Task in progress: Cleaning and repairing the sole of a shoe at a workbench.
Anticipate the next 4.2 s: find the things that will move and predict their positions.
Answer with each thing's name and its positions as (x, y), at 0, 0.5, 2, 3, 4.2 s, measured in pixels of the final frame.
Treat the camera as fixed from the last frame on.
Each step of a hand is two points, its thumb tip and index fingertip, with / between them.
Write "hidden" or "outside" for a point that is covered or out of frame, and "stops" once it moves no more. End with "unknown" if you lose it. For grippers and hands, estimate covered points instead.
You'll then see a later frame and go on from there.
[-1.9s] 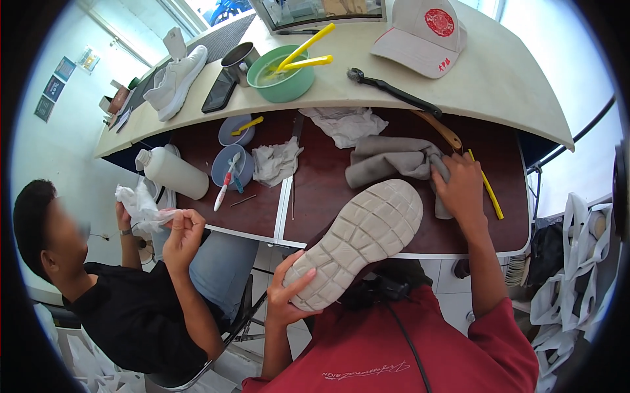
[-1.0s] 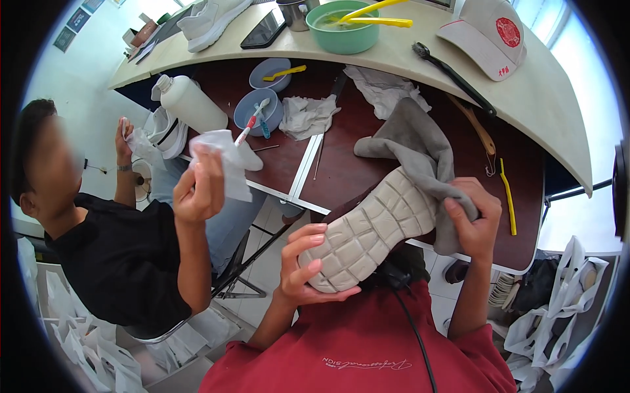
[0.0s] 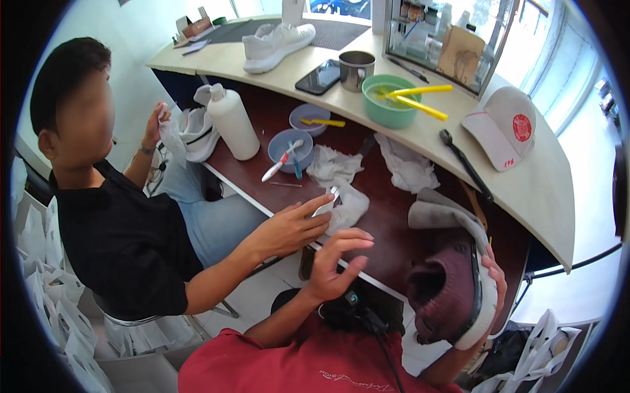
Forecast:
maroon shoe with beige sole: (453, 293) (476, 310) (379, 262) (368, 256) (367, 240)
grey cloth: (445, 214) (448, 262) (418, 231) stops
left hand: (362, 261)/(367, 245) (412, 268)/(443, 238) (378, 280)/(373, 234) (367, 256)/(363, 230) (325, 293)/(321, 282)
right hand: (480, 288)/(493, 272) (515, 299)/(514, 288) (379, 292)/(386, 236) (377, 278)/(377, 226) (380, 273)/(377, 212)

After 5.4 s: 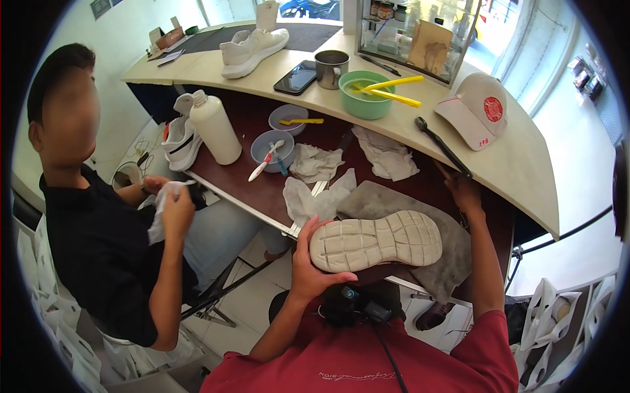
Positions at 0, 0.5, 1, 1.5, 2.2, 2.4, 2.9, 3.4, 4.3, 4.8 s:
maroon shoe with beige sole: (374, 243) (361, 253) (397, 246) (403, 242) (404, 254) (395, 248) (405, 248) (394, 245) (396, 260) (399, 264)
wooden brush with black bristles: (445, 172) (447, 214) (459, 243) (406, 247) (433, 240) (423, 268) (430, 223) (423, 267) (449, 267) (451, 263)
left hand: (357, 283)/(313, 217) (335, 282)/(315, 216) (338, 225)/(376, 205) (365, 209)/(388, 202) (368, 234)/(391, 213) (367, 224)/(390, 207) (357, 229)/(386, 209) (327, 219)/(368, 203) (296, 260)/(351, 228) (308, 278)/(353, 238)
right hand: (445, 184)/(453, 177) (468, 227)/(464, 214) (471, 191)/(478, 195) (411, 198)/(433, 193) (432, 190)/(451, 182) (418, 219)/(435, 210) (441, 173)/(454, 169) (424, 213)/(439, 208) (472, 252)/(471, 263) (469, 249)/(469, 258)

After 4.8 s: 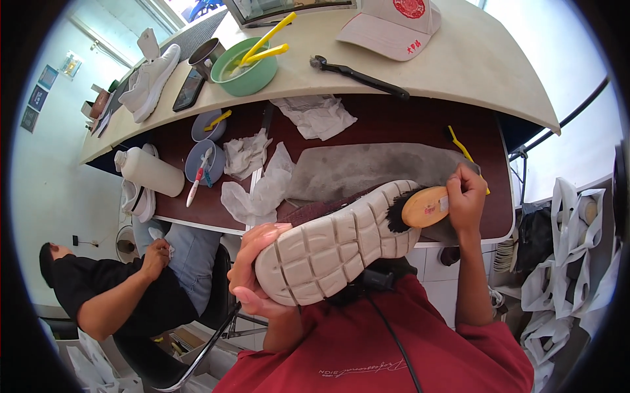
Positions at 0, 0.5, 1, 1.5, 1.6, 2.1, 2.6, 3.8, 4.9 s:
maroon shoe with beige sole: (338, 244) (333, 245) (318, 238) (319, 233) (323, 232) (324, 232) (333, 231) (337, 227) (346, 227)
wooden brush with black bristles: (425, 207) (414, 185) (391, 239) (383, 240) (395, 193) (374, 252) (348, 181) (411, 242) (399, 215)
left hand: (228, 297)/(273, 233) (234, 294)/(268, 239) (237, 266)/(269, 224) (238, 258)/(268, 220) (241, 255)/(270, 219) (244, 251)/(275, 214) (247, 248)/(274, 213) (297, 262)/(269, 211) (337, 260)/(315, 206)
right hand: (449, 178)/(453, 190) (437, 165)/(443, 180) (414, 189)/(427, 200) (391, 193)/(406, 191) (404, 155)/(416, 155) (363, 196)/(376, 185) (330, 140)/(339, 130) (439, 208)/(448, 217) (427, 187)/(436, 196)

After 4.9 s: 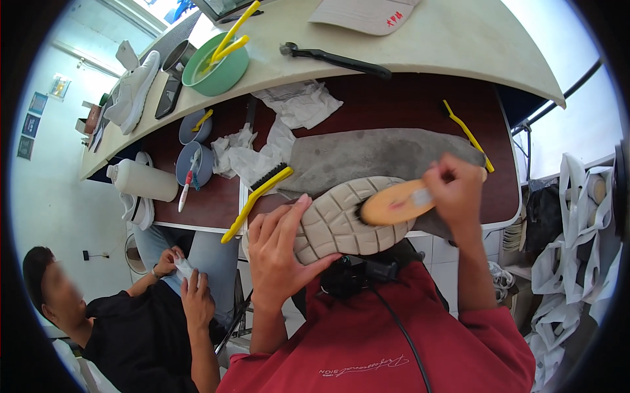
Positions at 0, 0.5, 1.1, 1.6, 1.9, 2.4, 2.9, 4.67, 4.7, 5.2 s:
wooden brush with black bristles: (397, 203) (407, 171) (428, 185) (410, 173) (428, 211) (419, 207) (390, 158) (471, 188) (471, 188) (447, 165)
left hand: (334, 254)/(304, 200) (335, 253)/(304, 197) (332, 249)/(290, 187) (332, 245)/(289, 183) (332, 248)/(293, 184) (332, 247)/(307, 197) (334, 245)/(309, 197) (325, 256)/(292, 210) (325, 256)/(292, 209) (332, 248)/(300, 204)
right hand: (426, 172)/(436, 181) (436, 147)/(441, 157) (457, 171)/(459, 181) (438, 165)/(444, 174) (434, 228)/(443, 205) (425, 227)/(434, 192) (403, 167)/(407, 137) (490, 178)/(438, 191) (488, 178)/(437, 192) (464, 170)/(430, 177)

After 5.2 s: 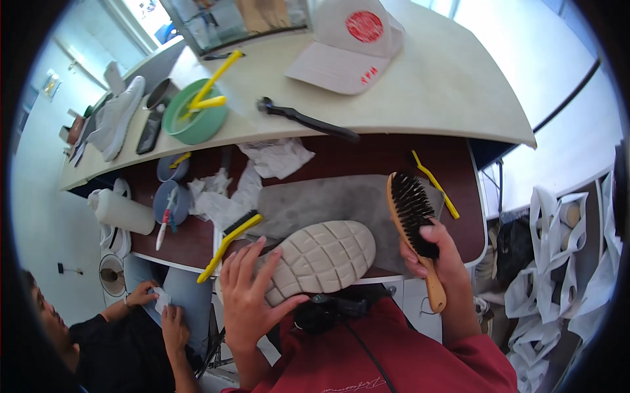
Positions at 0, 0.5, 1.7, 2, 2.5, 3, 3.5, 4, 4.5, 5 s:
maroon shoe with beige sole: (313, 260) (291, 266) stops
wooden brush with black bristles: (412, 216) (183, 316) outside (121, 387) hidden hidden (110, 375) hidden (269, 305) (338, 178)
left hand: (302, 293)/(272, 253) (265, 307)/(235, 245) (268, 358)/(245, 289) (153, 348)/(103, 196) (287, 319)/(251, 220) (324, 316)/(306, 245) (158, 337)/(95, 227) (273, 301)/(229, 235) (256, 301)/(245, 298) (249, 298)/(258, 295)
right hand: (428, 221)/(396, 226) (349, 251)/(313, 235) (365, 223)/(328, 167) (284, 311)/(262, 231) (308, 272)/(273, 174) (342, 202)/(298, 129) (245, 307)/(225, 224) (272, 260)/(255, 161) (483, 147)/(427, 114) (375, 176)/(382, 144)

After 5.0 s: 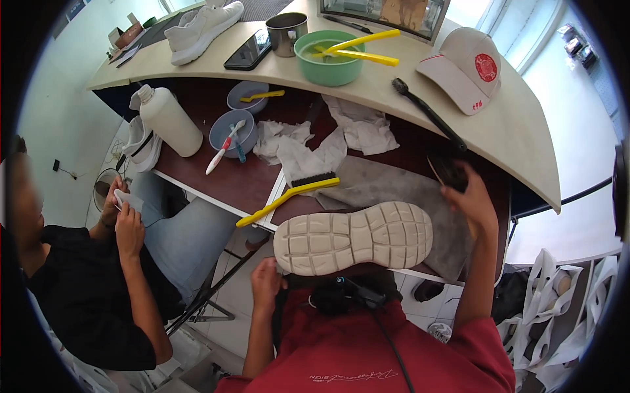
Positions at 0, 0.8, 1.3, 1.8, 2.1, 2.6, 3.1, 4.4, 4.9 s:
wooden brush with black bristles: (448, 172) (416, 152) stops
white wipe: (312, 159) (312, 159) (309, 160) (314, 132) (328, 128) (268, 183) (280, 166) (281, 266) (300, 263)
left hand: (269, 260)/(279, 260) (292, 272)/(296, 269) (275, 264)/(274, 275) (252, 258)/(259, 274) (257, 249)/(261, 265) (302, 176)/(281, 137) (258, 169)/(248, 146) (308, 274)/(320, 238) (294, 269)/(310, 244)
right hand: (441, 187)/(450, 163) (437, 187)/(435, 171) (346, 166)/(339, 151) (338, 142)/(335, 132) (349, 127)/(345, 120) (318, 154)/(321, 169) (367, 99)/(346, 115) (404, 240)/(428, 157) (413, 227)/(433, 204)

